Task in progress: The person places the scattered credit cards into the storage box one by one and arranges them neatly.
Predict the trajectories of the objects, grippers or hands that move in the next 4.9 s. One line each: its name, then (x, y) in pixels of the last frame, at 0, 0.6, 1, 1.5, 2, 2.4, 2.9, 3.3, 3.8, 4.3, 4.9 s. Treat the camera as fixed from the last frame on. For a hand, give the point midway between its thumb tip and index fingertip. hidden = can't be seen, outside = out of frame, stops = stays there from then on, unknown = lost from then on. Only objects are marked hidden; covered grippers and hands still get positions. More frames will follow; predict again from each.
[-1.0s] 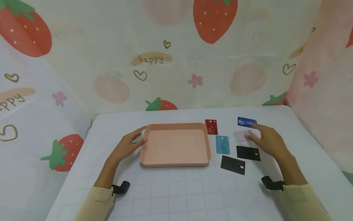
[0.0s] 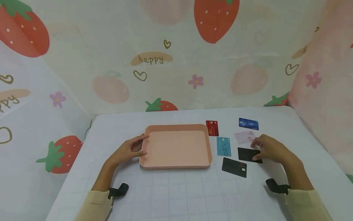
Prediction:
black credit card: (250, 155) (250, 155) (250, 156) (250, 155) (249, 152) (247, 150) (239, 141) (233, 139) (223, 135) (208, 134) (192, 134)
right hand: (244, 151) (243, 154) (244, 153) (244, 151) (243, 147) (242, 144) (236, 135) (230, 132) (221, 129) (206, 127) (190, 127)

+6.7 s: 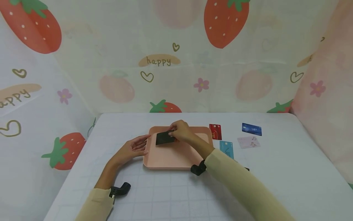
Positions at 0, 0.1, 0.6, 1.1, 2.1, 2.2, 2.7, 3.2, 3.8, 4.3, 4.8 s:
right hand: (167, 131) (166, 131) (164, 132) (163, 133) (165, 133) (165, 133) (166, 133) (167, 132) (173, 134) (184, 136) (202, 137)

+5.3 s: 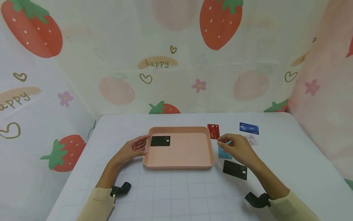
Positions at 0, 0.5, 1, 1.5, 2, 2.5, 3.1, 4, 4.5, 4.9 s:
black credit card: (235, 170) (235, 170) (235, 170) (235, 170) (235, 169) (235, 169) (235, 168) (233, 168) (227, 163) (224, 155)
right hand: (213, 140) (224, 145) (228, 153) (230, 164) (229, 166) (230, 167) (231, 167) (229, 165) (224, 161) (223, 153)

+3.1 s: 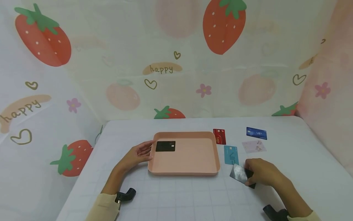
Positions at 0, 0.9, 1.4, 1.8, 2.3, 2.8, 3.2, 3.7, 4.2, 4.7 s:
black credit card: (243, 176) (241, 176) (235, 171) (232, 163) (228, 156) (218, 147) (212, 143) (206, 140) (202, 142) (198, 144)
right hand: (238, 173) (235, 171) (231, 167) (230, 159) (226, 151) (217, 143) (209, 137) (203, 135) (199, 137) (195, 138)

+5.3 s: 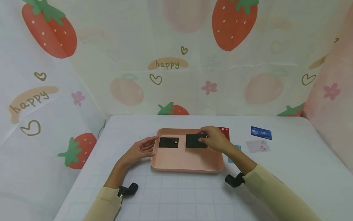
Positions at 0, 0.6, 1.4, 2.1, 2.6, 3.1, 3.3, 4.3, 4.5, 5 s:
black credit card: (197, 141) (193, 141) (191, 142) stops
right hand: (194, 135) (190, 135) (190, 136) (190, 136) (189, 136) (190, 136) (190, 136) (201, 134) (206, 135) (217, 138)

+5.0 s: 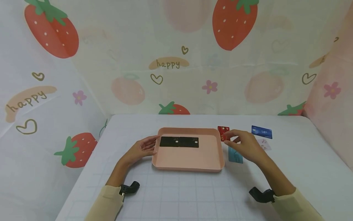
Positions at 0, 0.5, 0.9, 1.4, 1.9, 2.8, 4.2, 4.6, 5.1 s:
light blue VIP card: (236, 155) (236, 155) (236, 155) (236, 155) (236, 155) (235, 151) (238, 154) (240, 155) (243, 158)
right hand: (218, 137) (222, 138) (223, 138) (225, 139) (225, 143) (223, 149) (227, 150) (230, 149) (233, 147)

